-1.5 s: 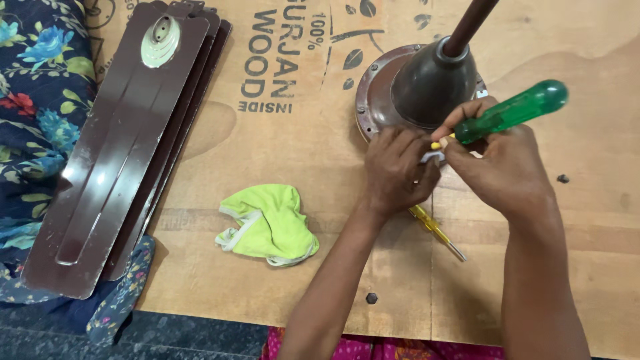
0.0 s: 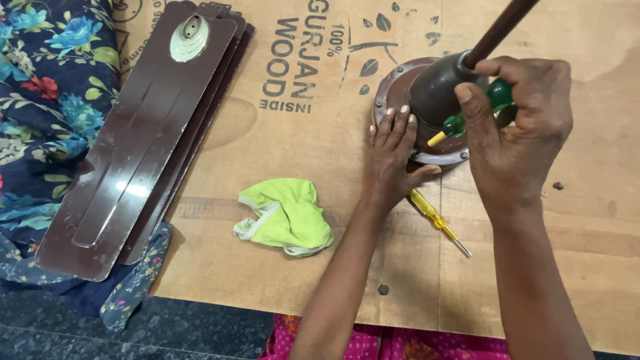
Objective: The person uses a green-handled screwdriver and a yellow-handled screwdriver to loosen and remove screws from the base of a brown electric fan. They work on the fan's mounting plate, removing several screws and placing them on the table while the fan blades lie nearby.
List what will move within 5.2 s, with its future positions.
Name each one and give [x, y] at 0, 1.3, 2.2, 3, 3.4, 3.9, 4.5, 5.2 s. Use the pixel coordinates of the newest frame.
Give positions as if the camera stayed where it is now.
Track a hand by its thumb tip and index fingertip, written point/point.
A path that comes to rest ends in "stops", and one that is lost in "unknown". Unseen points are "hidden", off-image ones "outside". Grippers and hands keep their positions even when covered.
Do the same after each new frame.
green-handled screwdriver: [472, 113] [479, 85] [483, 84] [491, 85] [482, 85] [481, 85] [476, 84] [476, 99]
right hand: [455, 87]/[481, 72] [478, 91]/[518, 58] [480, 90]/[515, 57] [477, 93]/[524, 65] [475, 97]/[521, 67] [473, 100]/[517, 68] [471, 96]/[515, 56] [513, 91]/[513, 95]

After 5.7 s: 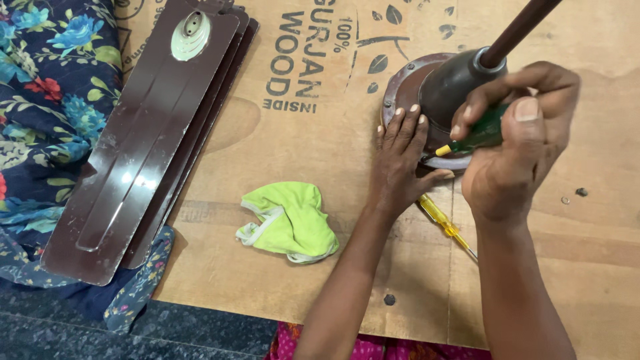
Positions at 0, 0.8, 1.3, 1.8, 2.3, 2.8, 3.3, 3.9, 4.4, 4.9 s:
green-handled screwdriver: [482, 133] [474, 103] [562, 121] [511, 199] [483, 193] stops
yellow-handled screwdriver: [449, 228] [449, 228] [449, 228] [449, 228] [449, 222] [480, 125] [469, 126] [465, 130] stops
right hand: [527, 103]/[513, 97] [539, 81]/[511, 86] [613, 83]/[574, 91] [451, 201]/[464, 209] [438, 227]/[437, 209] [486, 116]/[516, 95] [473, 121]/[499, 97] [469, 129]/[493, 102] [470, 130]/[492, 109] [470, 133]/[499, 103]

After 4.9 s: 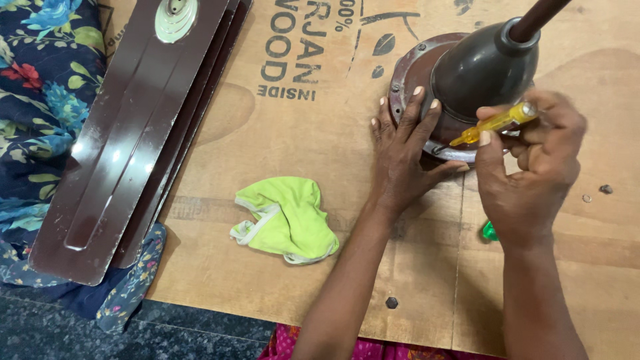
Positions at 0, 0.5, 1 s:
yellow-handled screwdriver: [484, 128] [478, 139] [477, 143]
right hand: [489, 130]/[527, 98] [481, 147]/[509, 112] [485, 147]/[509, 117]

